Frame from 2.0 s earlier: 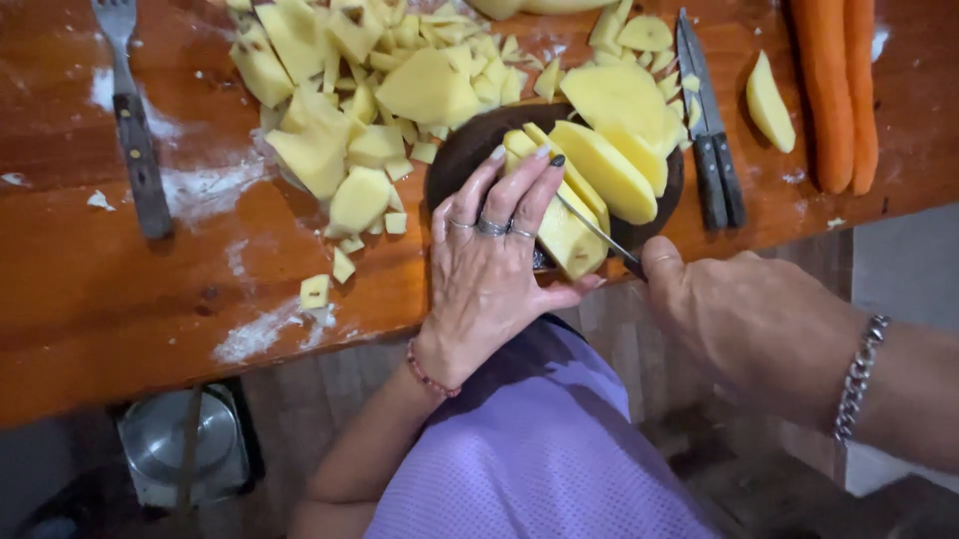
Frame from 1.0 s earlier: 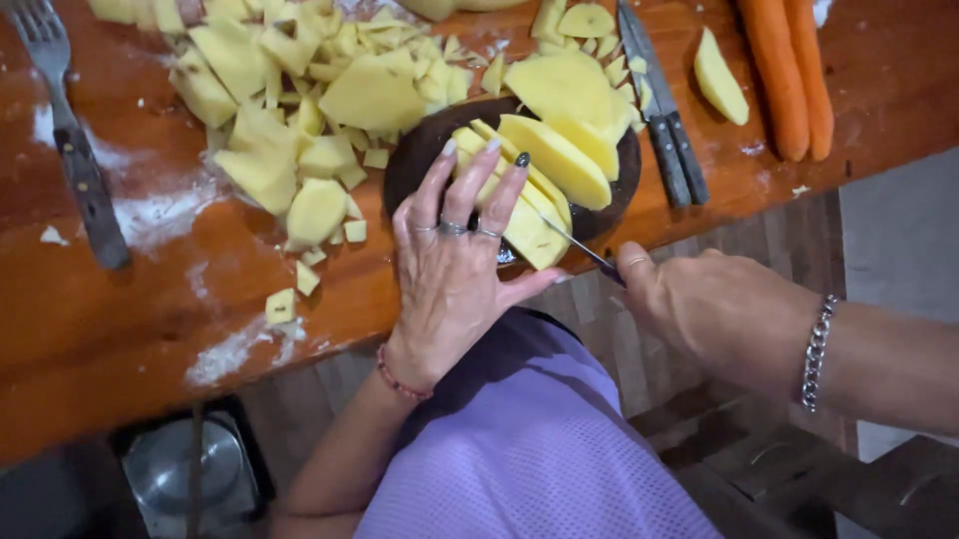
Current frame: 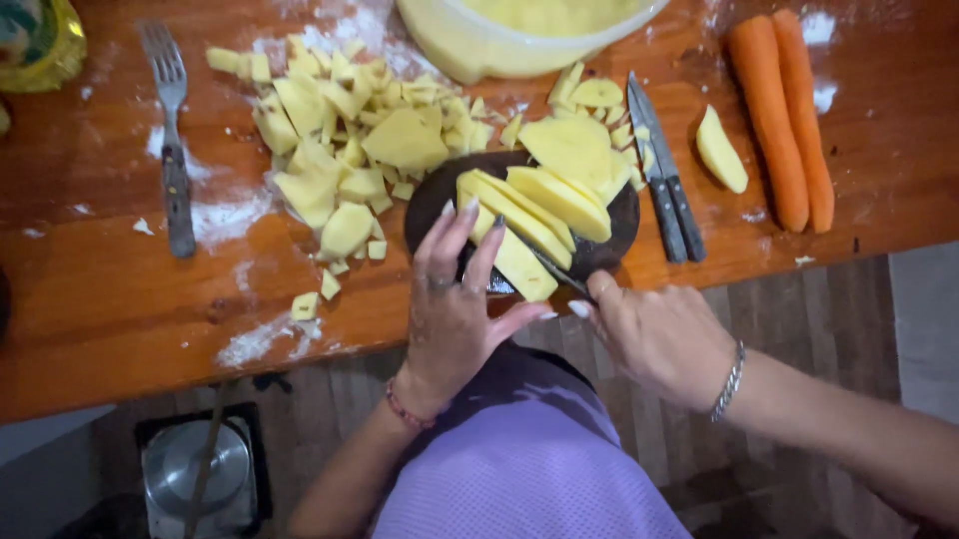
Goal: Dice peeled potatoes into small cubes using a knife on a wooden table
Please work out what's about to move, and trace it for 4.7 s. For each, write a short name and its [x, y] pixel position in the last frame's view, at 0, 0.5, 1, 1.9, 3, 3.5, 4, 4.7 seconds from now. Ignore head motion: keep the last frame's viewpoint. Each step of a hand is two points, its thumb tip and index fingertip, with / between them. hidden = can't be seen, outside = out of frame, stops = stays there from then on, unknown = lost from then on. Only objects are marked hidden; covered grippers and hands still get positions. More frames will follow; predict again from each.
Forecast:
black-handled kitchen knife: [560, 275] [539, 257] [547, 271] [527, 280] [497, 256] [493, 265] [528, 277] [534, 253]
thick peeled potato slab: [509, 255] [507, 251] [487, 244] [472, 261] [471, 253] [485, 270] [495, 274] [500, 270]
left hand: [557, 308]/[501, 227] [548, 309]/[499, 252] [529, 294]/[481, 246] [471, 280]/[449, 202] [450, 264]/[460, 225] [489, 273]/[503, 241] [495, 279]/[509, 248] [495, 288]/[513, 244]
right hand: [582, 314]/[603, 296] [556, 283]/[585, 274] [568, 299]/[585, 281] [554, 319]/[568, 300] [535, 283]/[541, 283] [497, 266]/[547, 317] [587, 314]/[584, 301] [577, 310]/[557, 279]

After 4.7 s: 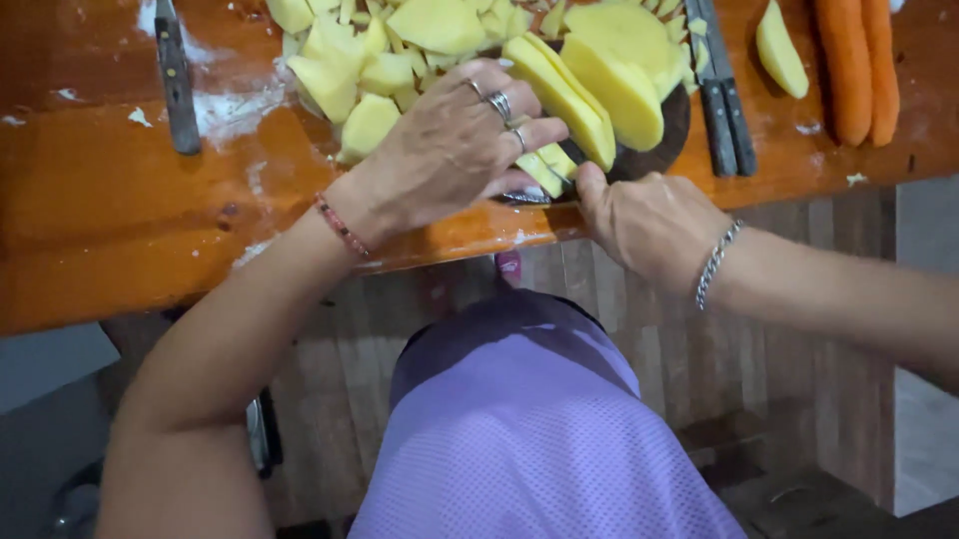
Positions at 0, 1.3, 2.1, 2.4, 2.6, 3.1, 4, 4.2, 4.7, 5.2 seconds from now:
black-handled kitchen knife: [572, 154] [607, 192] outside outside outside outside [681, 84] [645, 107] [625, 97] [635, 98]
stack of peeled potato slices: [592, 96] [592, 96] [693, 36] [738, 28] [725, 25] [718, 14] [705, 21] stops
thick peeled potato slab: [542, 162] [536, 112] [702, 78] [755, 40] [749, 40] [749, 61] [600, 110] [603, 106] [602, 111] [581, 122]
left hand: [533, 187]/[560, 129] [506, 159]/[520, 135] [690, 65]/[709, 39] [722, 30]/[736, 26] [733, 33]/[729, 25] [728, 49]/[736, 44] [600, 161]/[581, 96] [599, 157]/[584, 100] [599, 141]/[588, 109] [566, 155]/[573, 140]
right hand: [619, 216]/[597, 184] [650, 243]/[661, 235] [735, 37]/[775, 6] [805, 6]/outside [781, 39]/[815, 18] [779, 24]/[817, 4] [718, 164]/[710, 114] [692, 185]/[677, 140] [673, 179]/[648, 127] [689, 176]/[662, 132]

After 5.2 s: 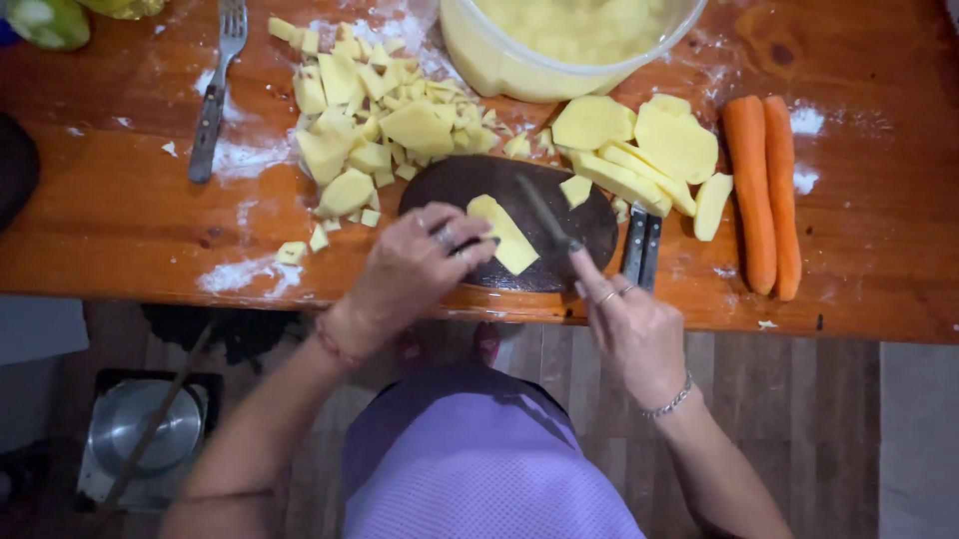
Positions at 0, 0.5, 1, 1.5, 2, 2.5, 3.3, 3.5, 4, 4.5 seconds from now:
black-handled kitchen knife: [553, 225] [508, 240] [520, 256] [537, 278] [554, 243] [541, 244] [523, 244] [507, 223] [502, 240] [497, 253]
left hand: [486, 256]/[492, 246] [492, 264]/[497, 257] [501, 259]/[497, 255] [511, 258]/[503, 239] [520, 261]/[508, 211] [508, 259]/[498, 224] [493, 254]/[494, 240] [492, 255]/[494, 242] [476, 256]/[472, 253] [471, 256]/[467, 249]
right hand: [590, 295]/[570, 255] [561, 309]/[525, 263] [577, 318]/[541, 272] [587, 347]/[559, 306] [581, 313]/[571, 271] [570, 317]/[555, 273] [555, 317]/[536, 272] [542, 295]/[520, 254] [539, 310]/[521, 269] [528, 326]/[516, 280]

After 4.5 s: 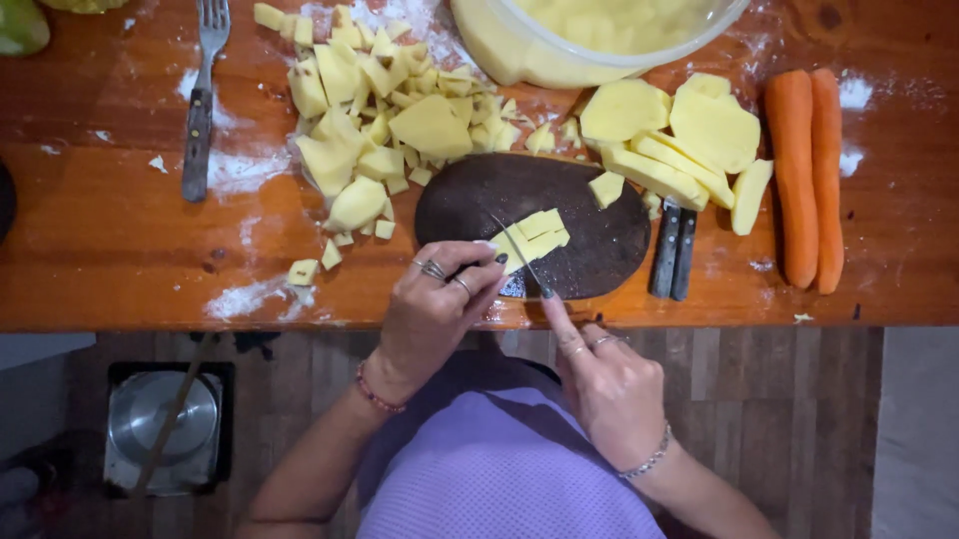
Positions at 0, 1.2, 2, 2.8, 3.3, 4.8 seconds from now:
black-handled kitchen knife: [527, 264] [609, 257] [647, 258] [657, 259] [659, 255] [685, 273]
thick peeled potato slab: [527, 241] [550, 239] hidden hidden hidden hidden
long peeled potato slice: hidden [653, 174] [653, 174] [653, 174] [653, 174] [570, 228]
left hand: [503, 273]/[498, 267] [563, 263]/[551, 201] outside [593, 237]/[595, 219] [666, 28]/outside [603, 197]/[594, 190]
right hand: [562, 340]/[550, 294] [623, 323]/[624, 279] [658, 324]/[666, 285] [667, 323]/[677, 284] [663, 318]/[672, 269] [698, 346]/[708, 305]

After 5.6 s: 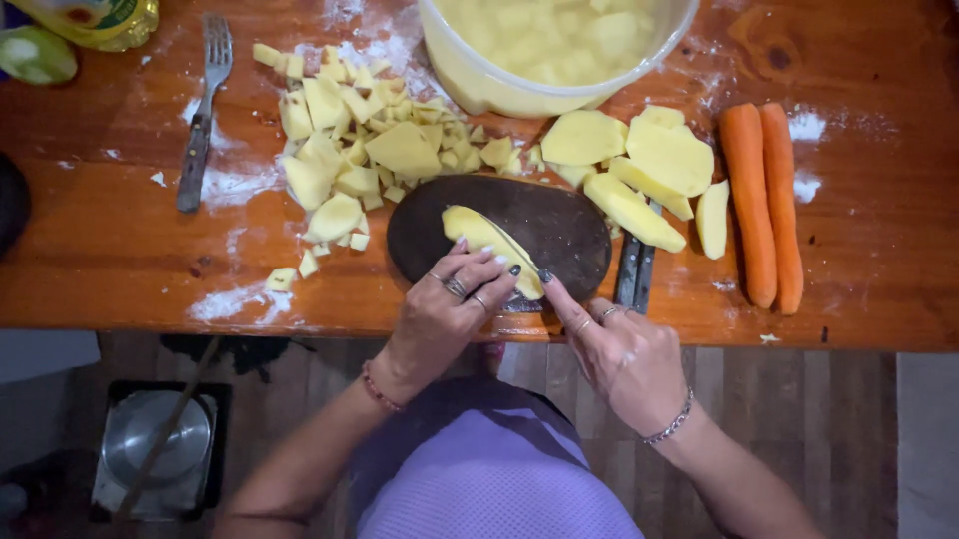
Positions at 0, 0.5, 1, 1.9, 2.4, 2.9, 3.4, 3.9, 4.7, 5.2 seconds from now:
black-handled kitchen knife: [527, 258] [490, 223] [553, 256] [497, 245] [500, 247] [513, 270] [538, 282] [529, 297] [478, 259] [478, 266]
left hand: [514, 289]/[517, 278] [517, 282]/[513, 272] [515, 284]/[510, 272] [504, 285]/[504, 276] [497, 279]/[499, 274] [502, 278]/[502, 274] [505, 277]/[504, 242] [475, 279]/[483, 217] [468, 251]/[460, 242] [454, 277]/[441, 259]
right hand: [574, 324]/[540, 288] [553, 295]/[518, 249] [604, 315]/[576, 276] [558, 308]/[519, 269] [575, 318]/[529, 268] [575, 331]/[546, 295] [589, 346]/[564, 307] [585, 361]/[559, 317] [542, 317]/[505, 280] [525, 325]/[501, 284]

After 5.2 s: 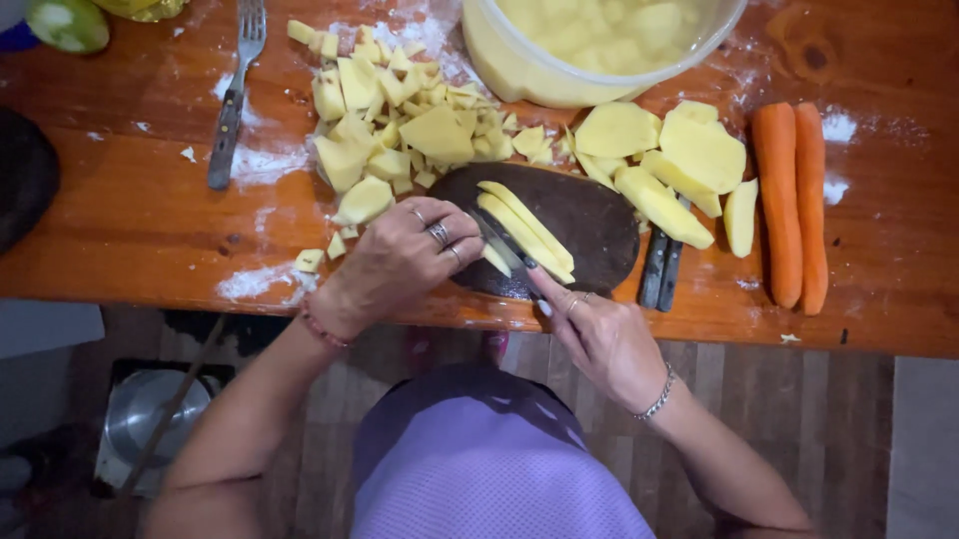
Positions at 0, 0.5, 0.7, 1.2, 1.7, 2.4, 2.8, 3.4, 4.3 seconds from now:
black-handled kitchen knife: [511, 255] [598, 275] [597, 262] [603, 240] [582, 248] [581, 250] [558, 224] [556, 242] [526, 235]
long peeled potato slice: [527, 232] [544, 248] [541, 244] [545, 242] [547, 245] [548, 243] [543, 242] [536, 247] [536, 238]
left hand: [490, 264]/[477, 246] [535, 268]/[554, 221] [544, 266]/[545, 223] [554, 263]/[549, 218] [560, 258]/[546, 223] [543, 265]/[542, 241] [536, 266]/[538, 244] [521, 273]/[521, 248] [516, 274]/[511, 252]
right hand: [555, 316]/[534, 274] [618, 346]/[619, 300] [615, 335]/[616, 289] [612, 320]/[615, 275] [606, 324]/[596, 279] [609, 332]/[594, 286] [589, 305]/[572, 259] [584, 323]/[567, 277] [555, 309]/[538, 263]

